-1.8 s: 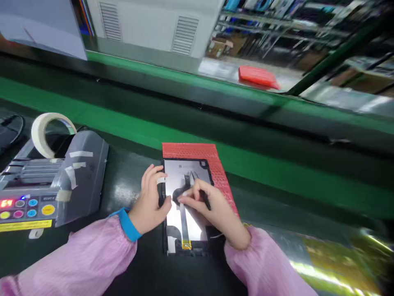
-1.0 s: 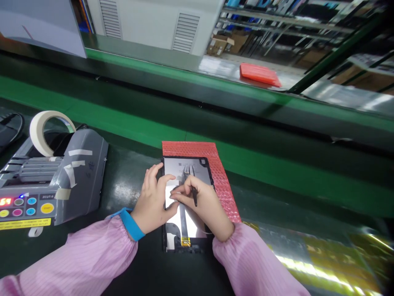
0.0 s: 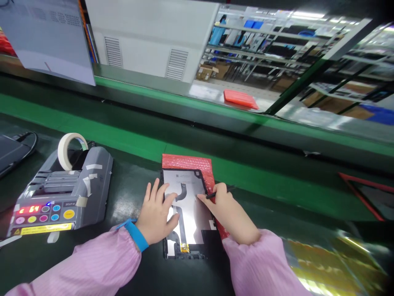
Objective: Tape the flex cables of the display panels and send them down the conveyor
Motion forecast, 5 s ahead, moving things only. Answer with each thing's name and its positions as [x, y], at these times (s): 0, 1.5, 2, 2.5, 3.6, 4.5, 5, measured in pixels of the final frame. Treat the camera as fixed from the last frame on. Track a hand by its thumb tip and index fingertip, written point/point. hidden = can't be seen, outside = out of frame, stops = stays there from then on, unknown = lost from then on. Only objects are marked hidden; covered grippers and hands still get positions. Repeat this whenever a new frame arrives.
display panel with flex cable: [186, 213] [205, 141] stops
red bubble wrap bag: [194, 199] [120, 129] stops
black tweezers: [217, 192] [235, 209] [326, 257] [293, 256] [315, 260] [313, 262] [316, 259]
clear sheet of yellow tape pieces: [302, 267] [302, 267] [302, 267] [302, 267] [310, 265] [320, 270] [303, 266]
white tape strip: [173, 197] [186, 218] [185, 216] stops
left hand: [174, 213]/[176, 197] [181, 216]/[187, 226] [180, 215]/[186, 222] [178, 214]/[186, 218] stops
right hand: [202, 194]/[214, 195] [207, 207]/[223, 213] [315, 239]/[296, 231] [276, 239]/[272, 251] [302, 241]/[293, 250] [312, 247]/[292, 250] [328, 248]/[311, 254]

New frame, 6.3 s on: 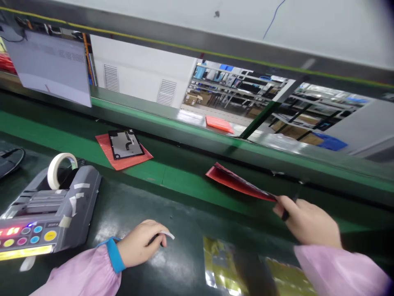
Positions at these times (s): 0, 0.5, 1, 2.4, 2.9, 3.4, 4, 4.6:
display panel with flex cable: [243, 179] [219, 204] [182, 242] [193, 228] [194, 228] [193, 229] stops
red bubble wrap bag: [240, 183] [214, 221] [193, 250] stops
black tweezers: [289, 207] hidden hidden outside outside outside outside [242, 276]
white tape strip: [169, 234] [144, 216] [158, 227] [175, 281] [176, 278] [176, 278] [176, 285] [175, 257]
left hand: [162, 236]/[170, 240] [144, 222]/[153, 212] [149, 228]/[166, 216] [162, 265]/[191, 265] [163, 263]/[194, 259] [162, 263]/[193, 257] [161, 267]/[191, 267] [172, 273]/[194, 253]

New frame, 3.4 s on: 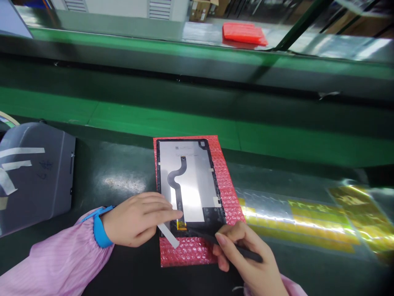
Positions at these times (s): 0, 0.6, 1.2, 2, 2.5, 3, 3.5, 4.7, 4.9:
display panel with flex cable: [188, 186] [188, 185] [188, 187] [182, 188] [182, 189] [183, 196] [186, 194] [220, 113] [220, 113]
red bubble wrap bag: [195, 200] [195, 200] [195, 200] [195, 200] [195, 200] [195, 200] [188, 204] [168, 127] [168, 127]
black tweezers: [225, 244] [225, 244] [256, 235] [188, 164] [186, 155] [203, 146] [237, 148] [390, 249] outside
white tape strip: [169, 236] [169, 241] [165, 217] [166, 185] [165, 179] [177, 154] hidden hidden hidden
left hand: [154, 220]/[189, 215] [154, 224]/[187, 223] [165, 232]/[189, 213] [146, 195]/[165, 191] [160, 199]/[172, 195] [122, 221]/[133, 213] [149, 273]/[155, 239] [37, 258]/[58, 229] [39, 260]/[55, 234]
right hand: [218, 233]/[227, 253] [218, 231]/[228, 254] [236, 255]/[232, 254] [169, 179]/[185, 175] [166, 174]/[183, 169] [182, 144]/[194, 151] [197, 163]/[218, 157] [322, 235]/[301, 215] outside

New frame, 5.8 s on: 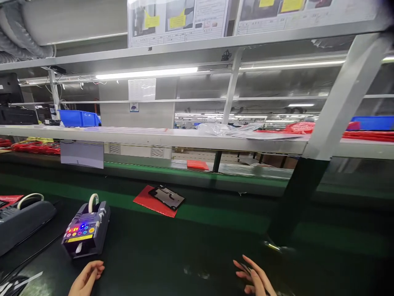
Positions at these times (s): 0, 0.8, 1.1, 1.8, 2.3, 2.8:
black tweezers: hidden [237, 261] [244, 263] [225, 262] stops

